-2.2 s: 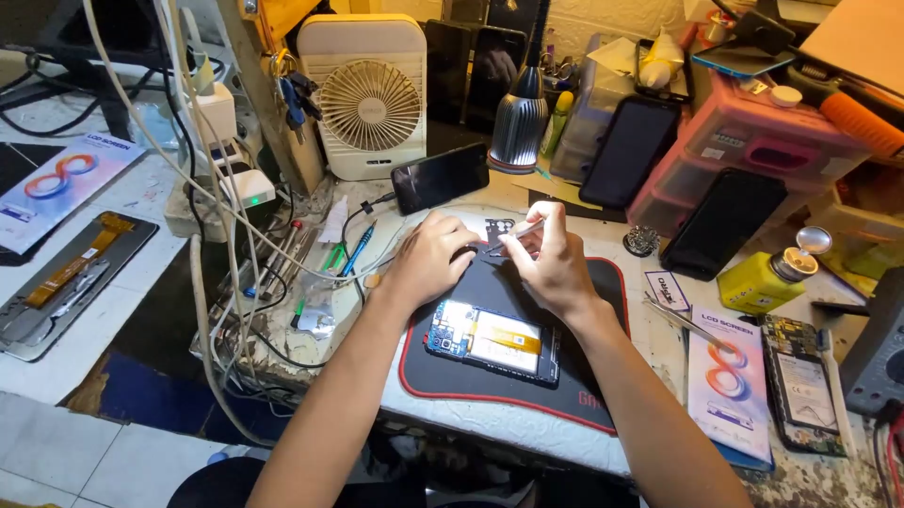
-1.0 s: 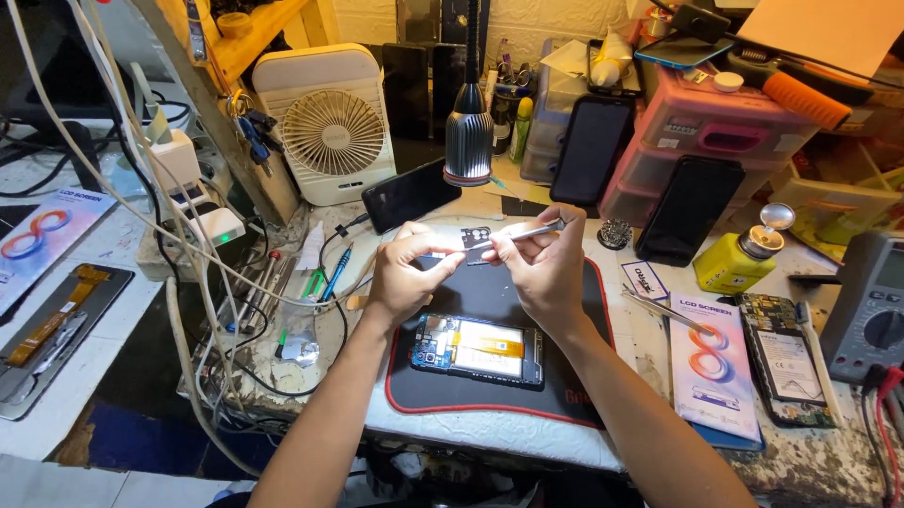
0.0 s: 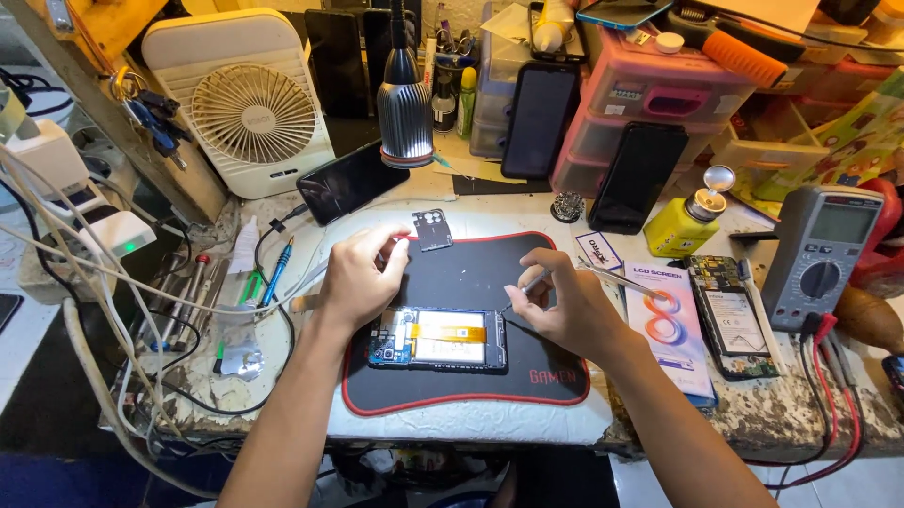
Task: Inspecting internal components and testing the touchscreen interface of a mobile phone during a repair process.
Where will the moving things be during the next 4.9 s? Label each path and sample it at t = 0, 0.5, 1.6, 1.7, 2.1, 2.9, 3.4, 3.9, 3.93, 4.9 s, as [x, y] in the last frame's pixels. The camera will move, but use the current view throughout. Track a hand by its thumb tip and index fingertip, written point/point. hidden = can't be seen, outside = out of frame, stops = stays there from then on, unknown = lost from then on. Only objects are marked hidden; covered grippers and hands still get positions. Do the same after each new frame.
silver precision screwdriver: [530, 286] [501, 284] [514, 278] [513, 281] [512, 280] [512, 283] [515, 282] [522, 279] [523, 276] [424, 222]
left hand: [402, 242]/[411, 231] [421, 271]/[433, 270] [382, 263]/[390, 276] [369, 276]/[379, 274] [370, 291]/[353, 292] [454, 347]/[451, 280] [454, 379]/[465, 308] [453, 378]/[458, 308] [453, 370]/[456, 300] [389, 257]/[397, 257]
right hand: [518, 295]/[522, 264] [507, 306]/[480, 275] [505, 291]/[510, 260] [503, 299]/[510, 260] [501, 302]/[506, 259] [499, 297]/[506, 260] [509, 299]/[495, 260] [509, 294]/[508, 257] [509, 286]/[512, 250] [418, 227]/[426, 207]

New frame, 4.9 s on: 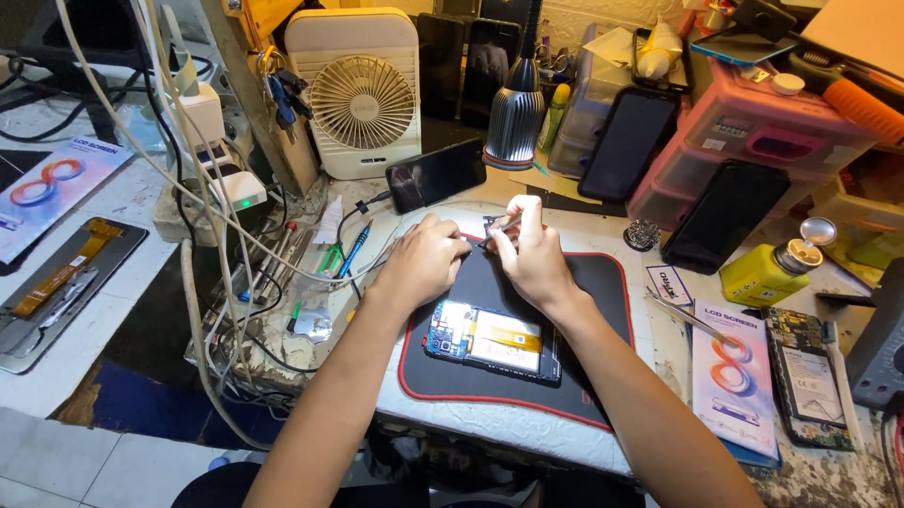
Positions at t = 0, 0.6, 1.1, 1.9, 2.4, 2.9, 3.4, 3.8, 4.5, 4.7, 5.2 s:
silver precision screwdriver: [501, 229] [533, 225] [549, 228] [605, 353] [583, 343] [584, 340] [572, 321] [577, 313] [585, 310] [578, 257] [503, 234]
left hand: [458, 256]/[464, 258] [475, 236]/[476, 236] [492, 244]/[497, 241] [473, 247]/[482, 241] [470, 247]/[478, 244] [517, 391]/[553, 309] [517, 374]/[545, 291] [517, 371]/[542, 290] [530, 356]/[541, 282] [466, 247]/[477, 241] [465, 260]/[469, 257]
right hand: [495, 232]/[507, 215] [519, 222]/[548, 204] [532, 222]/[567, 210] [589, 353]/[618, 331] [585, 361]/[571, 325] [578, 370]/[571, 315] [567, 339]/[564, 302] [567, 330]/[569, 295] [580, 331]/[572, 291] [560, 271]/[573, 243] [496, 237]/[512, 221]

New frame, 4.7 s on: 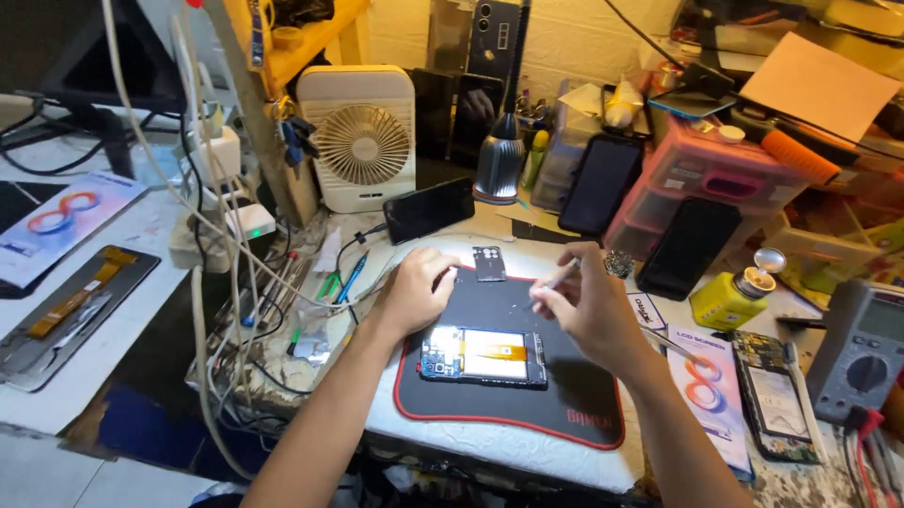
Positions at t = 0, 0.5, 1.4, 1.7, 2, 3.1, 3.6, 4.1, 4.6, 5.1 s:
silver precision screwdriver: [557, 278] [489, 259] [505, 265] [524, 257] [525, 259] [591, 357] [579, 361] [577, 362] [557, 353] [563, 348]
left hand: [455, 271]/[465, 266] [454, 284]/[458, 282] [464, 276]/[466, 276] [466, 268]/[472, 270] [466, 268]/[472, 269] [453, 268]/[459, 255] [450, 267]/[458, 254] [450, 267]/[458, 254] [477, 307]/[485, 287] [489, 382]/[514, 307]
right hand: [541, 292]/[552, 266] [482, 262]/[497, 248] [492, 270]/[516, 254] [514, 258]/[539, 244] [514, 259]/[541, 241] [571, 355]/[598, 326] [562, 366]/[581, 334] [558, 368]/[576, 336] [546, 367]/[541, 334] [557, 373]/[552, 341]

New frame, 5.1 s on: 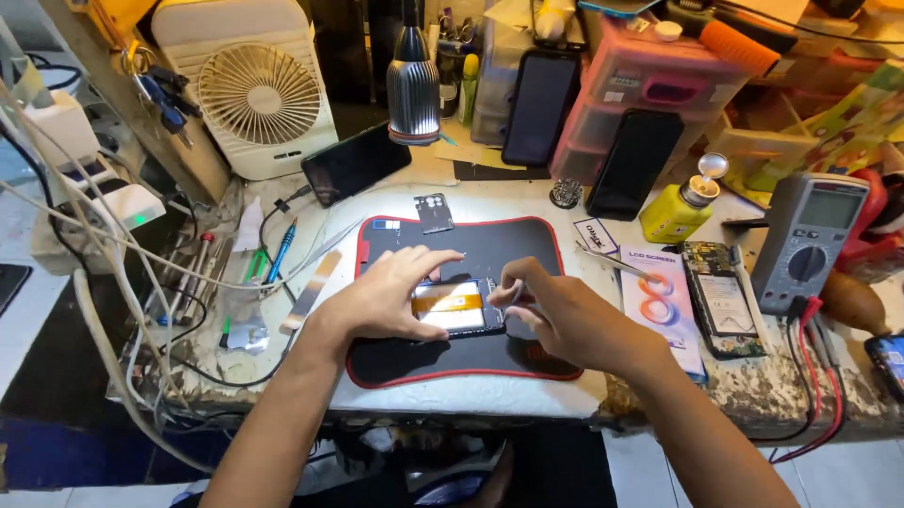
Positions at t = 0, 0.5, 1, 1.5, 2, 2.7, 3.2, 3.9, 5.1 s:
silver precision screwdriver: [513, 292] [515, 288] [519, 297] [529, 252] [422, 205] [422, 211] [425, 216] [456, 198] [534, 272]
left hand: [443, 339]/[460, 257] [443, 340]/[457, 254] [442, 339]/[456, 255] [433, 275]/[435, 241] [381, 248]/[399, 240] [394, 239]/[395, 224] [396, 243]/[397, 235] [385, 225]/[391, 221] [399, 240]/[400, 215]
right hand: [510, 318]/[499, 288] [508, 313]/[505, 276] [517, 319]/[507, 283] [508, 265]/[537, 236] [415, 206]/[428, 187] [421, 215]/[431, 195] [419, 220]/[430, 197] [435, 204]/[463, 178] [509, 265]/[541, 246]

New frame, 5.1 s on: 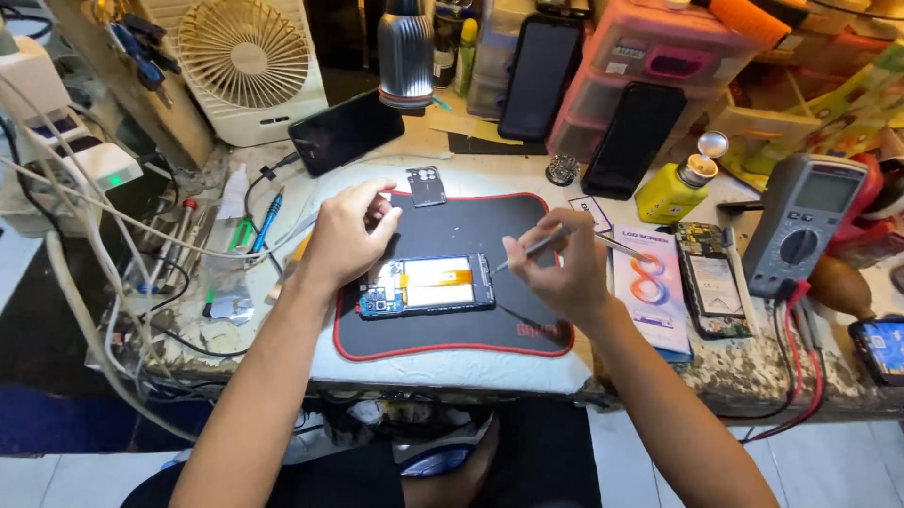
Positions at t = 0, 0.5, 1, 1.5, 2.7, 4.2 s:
opened smartphone with orange flex cable: [427, 285] [427, 285] [427, 285] [441, 289] [458, 288] [426, 286]
silver precision screwdriver: [533, 247] [513, 279] [485, 267] [492, 276] hidden [460, 188]
left hand: [395, 211]/[396, 186] [384, 204]/[387, 183] [424, 259]/[426, 216] [436, 324]/[450, 233] [442, 313]/[456, 254] [429, 228]/[434, 220]
right hand: [507, 239]/[541, 220] [489, 284]/[508, 259] [471, 285]/[477, 252] [483, 300]/[476, 263] [499, 282]/[496, 260] [433, 205]/[458, 163]

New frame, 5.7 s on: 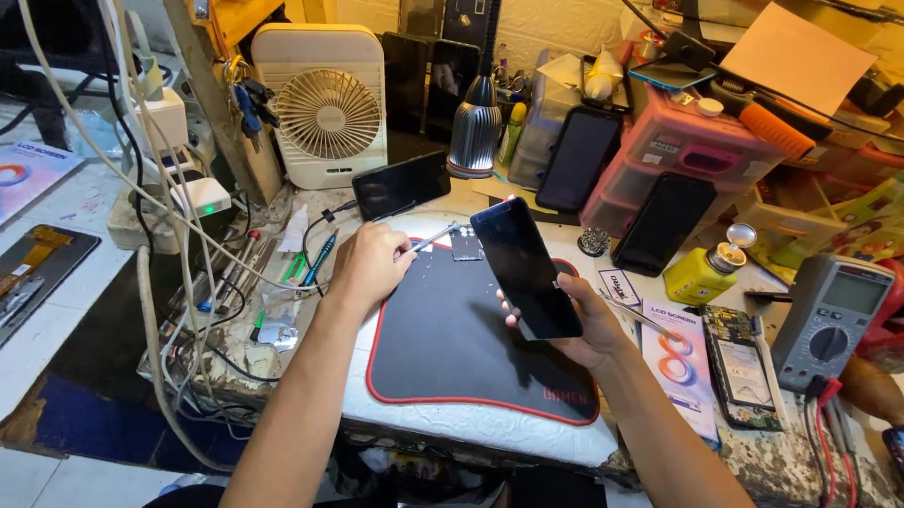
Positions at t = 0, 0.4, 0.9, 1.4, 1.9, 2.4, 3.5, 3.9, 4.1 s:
opened smartphone with orange flex cable: [525, 268] [515, 270] [523, 268] [504, 281] [457, 296] [373, 379] [436, 382] stops
left hand: [408, 254]/[407, 254] [472, 274]/[468, 239] [500, 315]/[512, 276] [482, 289]/[446, 238] [474, 312]/[444, 257] [350, 379]/[393, 314] [404, 361]/[470, 367] stops
right hand: [557, 267]/[521, 282] [548, 270]/[506, 279] [559, 266]/[520, 277] [534, 283]/[498, 284] [465, 329]/[475, 284] [512, 312]/[516, 321] [467, 351]/[453, 334] stops

